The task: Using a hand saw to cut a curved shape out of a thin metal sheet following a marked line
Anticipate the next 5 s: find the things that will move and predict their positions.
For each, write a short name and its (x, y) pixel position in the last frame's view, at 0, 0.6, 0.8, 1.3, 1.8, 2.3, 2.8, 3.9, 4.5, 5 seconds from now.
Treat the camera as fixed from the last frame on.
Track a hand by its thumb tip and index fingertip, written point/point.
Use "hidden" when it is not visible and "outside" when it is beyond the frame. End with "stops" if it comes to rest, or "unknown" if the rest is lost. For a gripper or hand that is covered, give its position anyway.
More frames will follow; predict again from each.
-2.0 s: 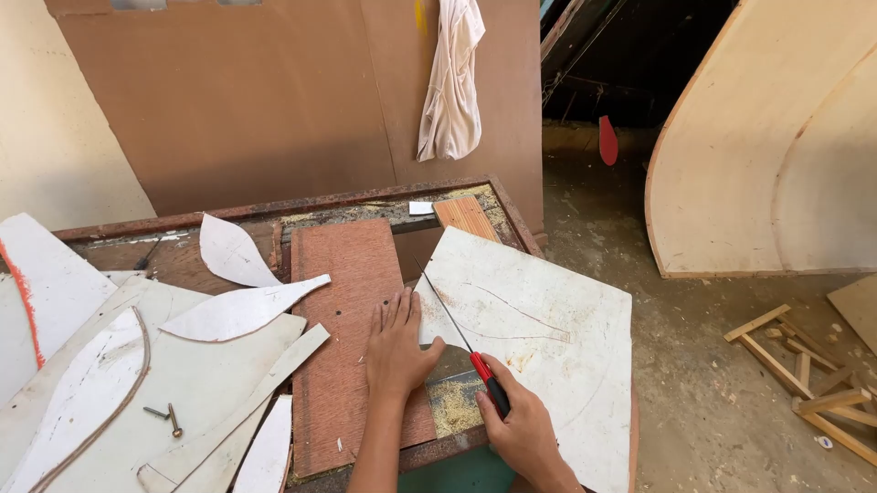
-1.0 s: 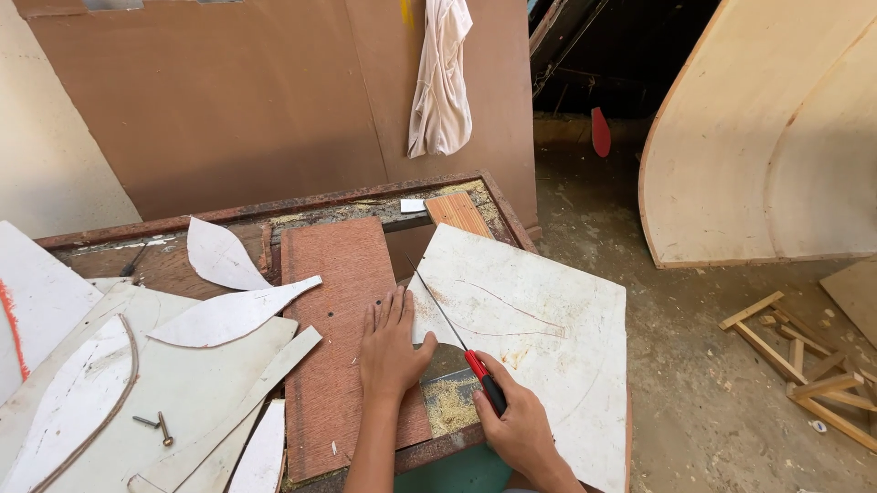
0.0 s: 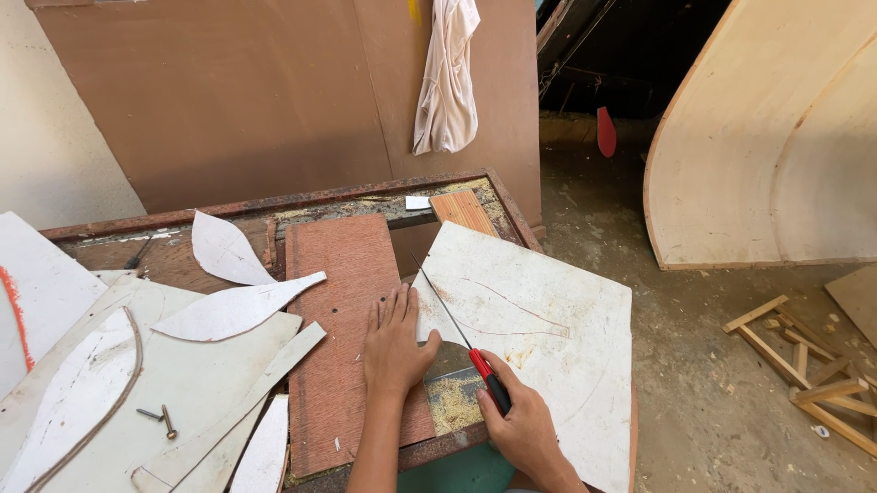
hand saw with red and black handle: (474, 352) (474, 353) (472, 352) (472, 352) (473, 353) (472, 352) (471, 355) (500, 377) (454, 317) (512, 390)
left hand: (433, 330)/(412, 288) (433, 330)/(412, 288) (433, 331)/(411, 288) (432, 331)/(411, 289) (434, 332)/(414, 289) (434, 331)/(412, 289) (435, 337)/(411, 294) (456, 342)/(410, 287) stops
right hand: (479, 391)/(478, 352) (478, 392)/(479, 353) (478, 391)/(477, 353) (479, 391)/(478, 353) (477, 392)/(478, 353) (479, 391)/(478, 352) (477, 400)/(478, 357) (528, 434)/(513, 380) (471, 357)/(463, 319) (538, 448)/(526, 397)

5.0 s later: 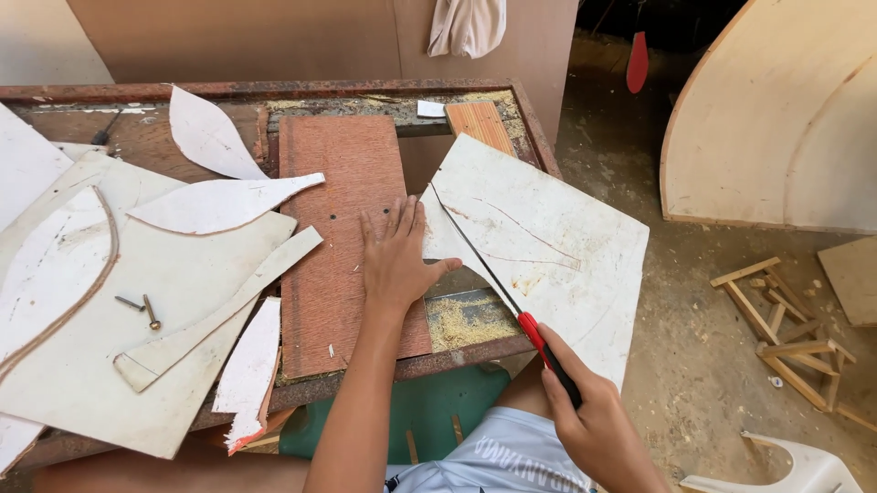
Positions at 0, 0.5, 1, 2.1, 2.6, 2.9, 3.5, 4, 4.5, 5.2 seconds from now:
hand saw with red and black handle: (523, 316) (500, 285) (470, 245) (468, 239) (493, 279) (504, 291) (474, 289) (510, 325) (500, 308) (459, 257)
white sheet with marked curved outline: (547, 257) (548, 255) (551, 259) (555, 265) (555, 263) (559, 272) (539, 266) stops
right hand: (545, 375)/(538, 324) (515, 334)/(505, 284) (482, 288)/(476, 246) (481, 284)/(476, 246) (508, 330)/(503, 283) (526, 347)/(522, 297) (485, 343)/(485, 292) (532, 385)/(529, 332) (522, 366)/(512, 310) (470, 299)/(462, 260)

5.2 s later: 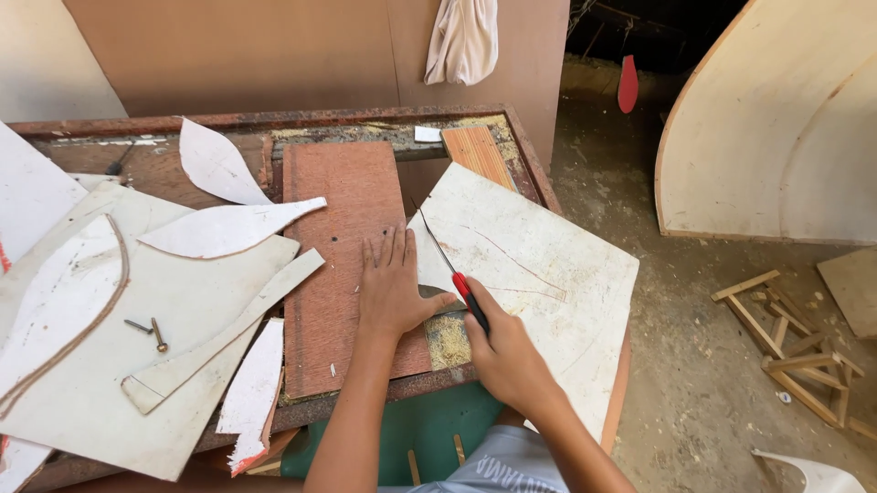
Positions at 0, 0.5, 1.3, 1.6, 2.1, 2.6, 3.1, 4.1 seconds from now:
hand saw with red and black handle: (456, 275) (481, 309) (447, 255) (442, 253) (432, 246) (479, 288) (475, 288) (479, 294)
right hand: (467, 315)/(459, 278) (498, 362)/(492, 312) (457, 289)/(455, 260) (457, 287)/(454, 259) (438, 285)/(440, 253) (502, 342)/(500, 290) (497, 339)/(491, 295) (504, 347)/(492, 302)

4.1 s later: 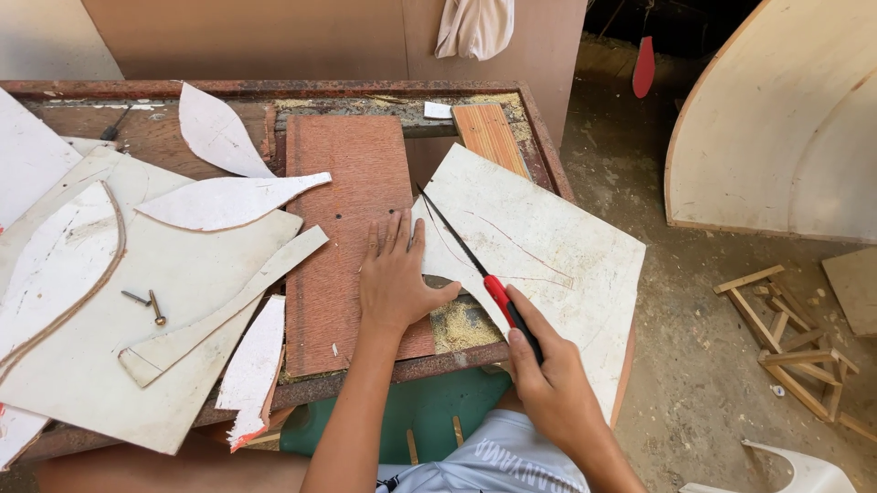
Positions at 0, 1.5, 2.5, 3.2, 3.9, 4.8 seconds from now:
hand saw with red and black handle: (489, 279) (499, 303) (460, 269) (448, 267) (454, 269) (489, 313)
left hand: (462, 282)/(420, 217) (466, 283)/(422, 218) (464, 282)/(420, 217) (437, 266)/(421, 224) (471, 298)/(419, 222) (471, 293)/(415, 219)
right hand: (513, 334)/(502, 287) (526, 359)/(512, 309) (473, 317)/(465, 271) (456, 318)/(453, 271) (470, 317)/(458, 273) (522, 365)/(493, 312)

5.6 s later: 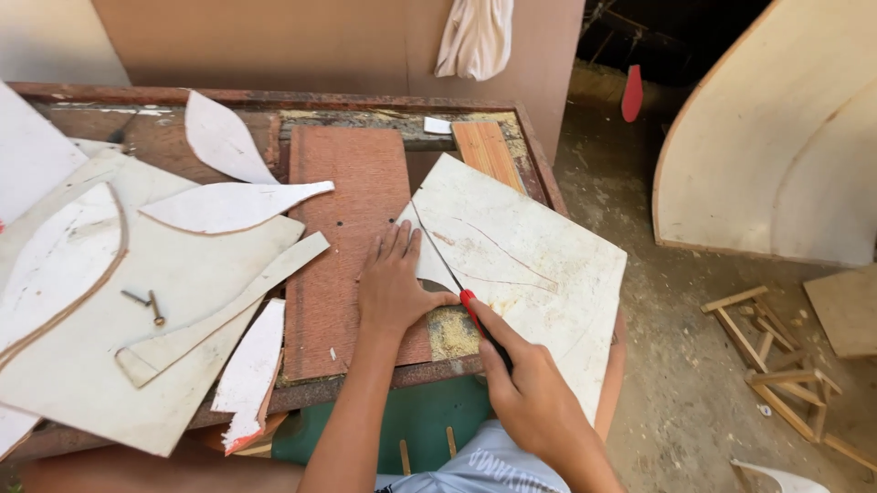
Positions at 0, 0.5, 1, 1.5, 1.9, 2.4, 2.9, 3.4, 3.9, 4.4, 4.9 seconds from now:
hand saw with red and black handle: (466, 294) (459, 279) (451, 252) (454, 262) (451, 253) (445, 247) (451, 187) (512, 328) (508, 334) (495, 336) (496, 340)
white sheet with marked curved outline: (525, 277) (525, 277) (527, 276) (535, 296) stops
left hand: (463, 296)/(416, 227) (463, 297)/(416, 227) (465, 301)/(418, 231) (463, 310)/(428, 238) (463, 318)/(430, 240) (462, 308)/(428, 241) (461, 308)/(427, 238) (452, 292)/(418, 236) (466, 305)/(418, 235) stops
right hand: (482, 343)/(464, 294) (476, 324)/(457, 279) (474, 280)/(458, 248) (474, 302)/(464, 271) (468, 284)/(457, 253) (459, 271)/(450, 246) (460, 232)/(459, 195) (547, 388)/(533, 338) (544, 395)/(523, 337) (525, 400)/(509, 345) (520, 409)/(511, 350)

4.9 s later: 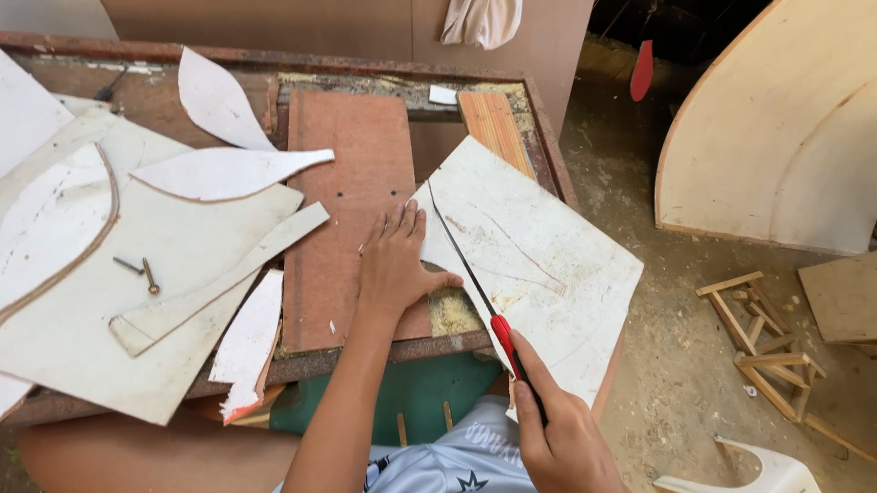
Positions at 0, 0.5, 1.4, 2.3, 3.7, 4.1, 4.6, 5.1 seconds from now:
hand saw with red and black handle: (497, 319) (486, 312) (492, 304) (483, 301) (476, 291) (487, 287) (483, 279) (495, 303)
right hand: (520, 388)/(513, 329) (504, 375)/(490, 313) (510, 365)/(499, 305) (496, 359)/(484, 300) (491, 350)/(481, 296) (508, 346)/(500, 293) (507, 334)/(504, 291) (520, 370)/(511, 316)

